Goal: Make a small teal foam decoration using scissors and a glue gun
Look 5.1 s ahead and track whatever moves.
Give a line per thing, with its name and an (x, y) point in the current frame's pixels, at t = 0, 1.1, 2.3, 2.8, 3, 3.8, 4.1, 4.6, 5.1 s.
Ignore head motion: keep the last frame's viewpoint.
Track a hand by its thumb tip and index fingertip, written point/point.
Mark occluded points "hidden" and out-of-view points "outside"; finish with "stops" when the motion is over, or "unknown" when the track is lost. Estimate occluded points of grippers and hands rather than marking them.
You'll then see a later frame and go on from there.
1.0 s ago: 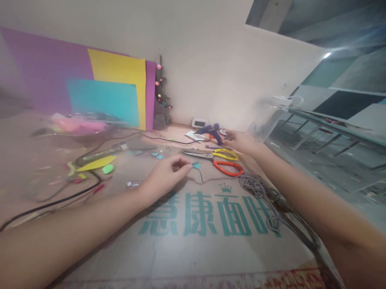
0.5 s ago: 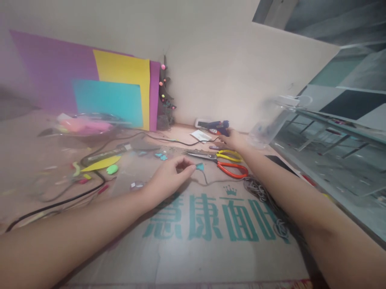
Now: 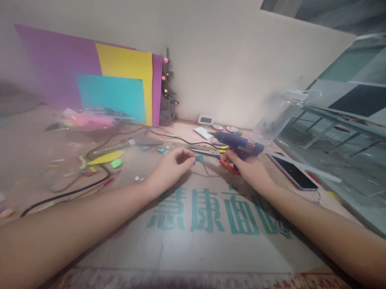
dark blue hot glue gun: (239, 144) (240, 159) (229, 161) (226, 163) stops
small teal foam piece with grey yarn: (200, 159) (199, 162) (194, 151) stops
right hand: (227, 148)/(226, 159) (222, 162)/(220, 167) (218, 166)/(220, 167) (217, 169)/(218, 170) (217, 168)/(222, 170) stops

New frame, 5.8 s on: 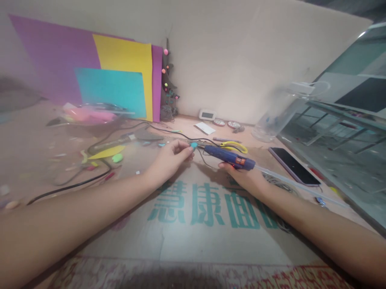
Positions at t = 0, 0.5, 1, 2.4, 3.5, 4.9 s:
dark blue hot glue gun: (229, 157) (229, 157) (230, 157) (230, 157) (231, 156) (219, 123)
small teal foam piece with grey yarn: (194, 145) (194, 146) (195, 147) (193, 145) (198, 149) (199, 151)
right hand: (219, 161)/(223, 165) (219, 161)/(223, 165) (220, 162)/(222, 164) (220, 162)/(220, 162) (221, 160)/(223, 161) (227, 136)/(225, 131)

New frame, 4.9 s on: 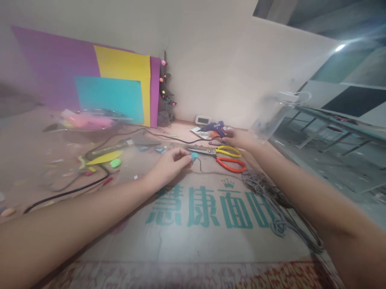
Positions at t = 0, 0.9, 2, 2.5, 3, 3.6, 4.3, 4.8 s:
small teal foam piece with grey yarn: (195, 156) (194, 155) (198, 164) (199, 162) (199, 161) (198, 169) (197, 175) (196, 176)
left hand: (195, 157)/(189, 162) (195, 157)/(189, 162) (194, 166)/(191, 168) (198, 165)/(192, 168) (197, 164)/(192, 167) (193, 168)/(201, 154) (196, 165)/(194, 165) (199, 167)/(196, 170)
right hand: (221, 140)/(220, 136) (225, 142)/(222, 137) (207, 158)/(202, 159) (205, 157)/(201, 162) (200, 166)/(199, 165) (198, 171)/(201, 172) (199, 177)/(202, 178) (198, 180)/(202, 181)

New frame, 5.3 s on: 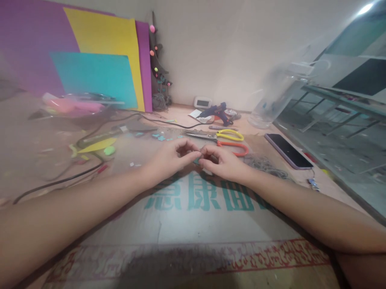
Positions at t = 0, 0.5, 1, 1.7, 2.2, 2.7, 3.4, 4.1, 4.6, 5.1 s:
small teal foam piece with grey yarn: (197, 161) (194, 163) (199, 153) (199, 150) (199, 151) (200, 153) (199, 149) stops
right hand: (199, 163)/(203, 165) (197, 166)/(202, 168) (201, 155)/(204, 157) (201, 154)/(203, 152) (201, 152)/(203, 149) (203, 152)/(203, 154) (215, 135)/(208, 140) (209, 145)/(211, 140) (213, 147)/(213, 144) (212, 147)/(212, 145)

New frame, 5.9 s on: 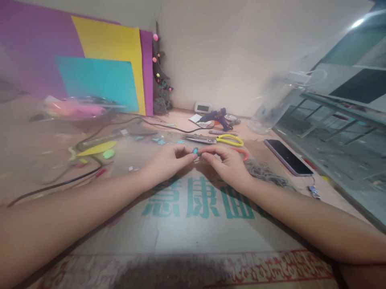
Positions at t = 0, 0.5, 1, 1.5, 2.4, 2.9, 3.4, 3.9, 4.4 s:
left hand: (199, 155)/(193, 162) (199, 158)/(194, 164) (199, 159)/(194, 165) (198, 157)/(193, 164) (198, 155)/(198, 161) (197, 157)/(195, 163) (200, 158)/(199, 155) (197, 156)/(194, 160) (196, 159)/(200, 159)
right hand: (203, 154)/(199, 154) (203, 153)/(201, 154) (213, 142)/(214, 153) (210, 145)/(210, 152) (204, 150)/(205, 154) (202, 153)/(202, 156) (203, 156)/(201, 158) (200, 159)/(199, 161) (205, 152)/(203, 156)

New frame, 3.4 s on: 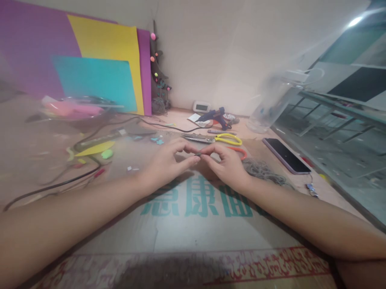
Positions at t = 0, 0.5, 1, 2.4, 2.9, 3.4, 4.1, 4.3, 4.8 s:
small teal foam piece with grey yarn: (198, 154) (199, 153) (199, 152) (200, 150) (196, 156) (198, 151) (199, 154) (198, 151) (192, 143)
left hand: (198, 157)/(197, 154) (195, 155)/(193, 159) (195, 158)/(198, 158) (191, 152)/(194, 145) (192, 150)/(195, 151) (195, 151)/(193, 157) (195, 155)/(194, 161) (194, 153)/(192, 158) (187, 143)/(185, 147)
right hand: (201, 155)/(200, 157) (198, 158)/(198, 160) (203, 151)/(202, 155) (202, 151)/(204, 156) (197, 158)/(201, 161) (199, 153)/(201, 157) (202, 155)/(197, 138) (201, 155)/(197, 143) (204, 162)/(195, 151)

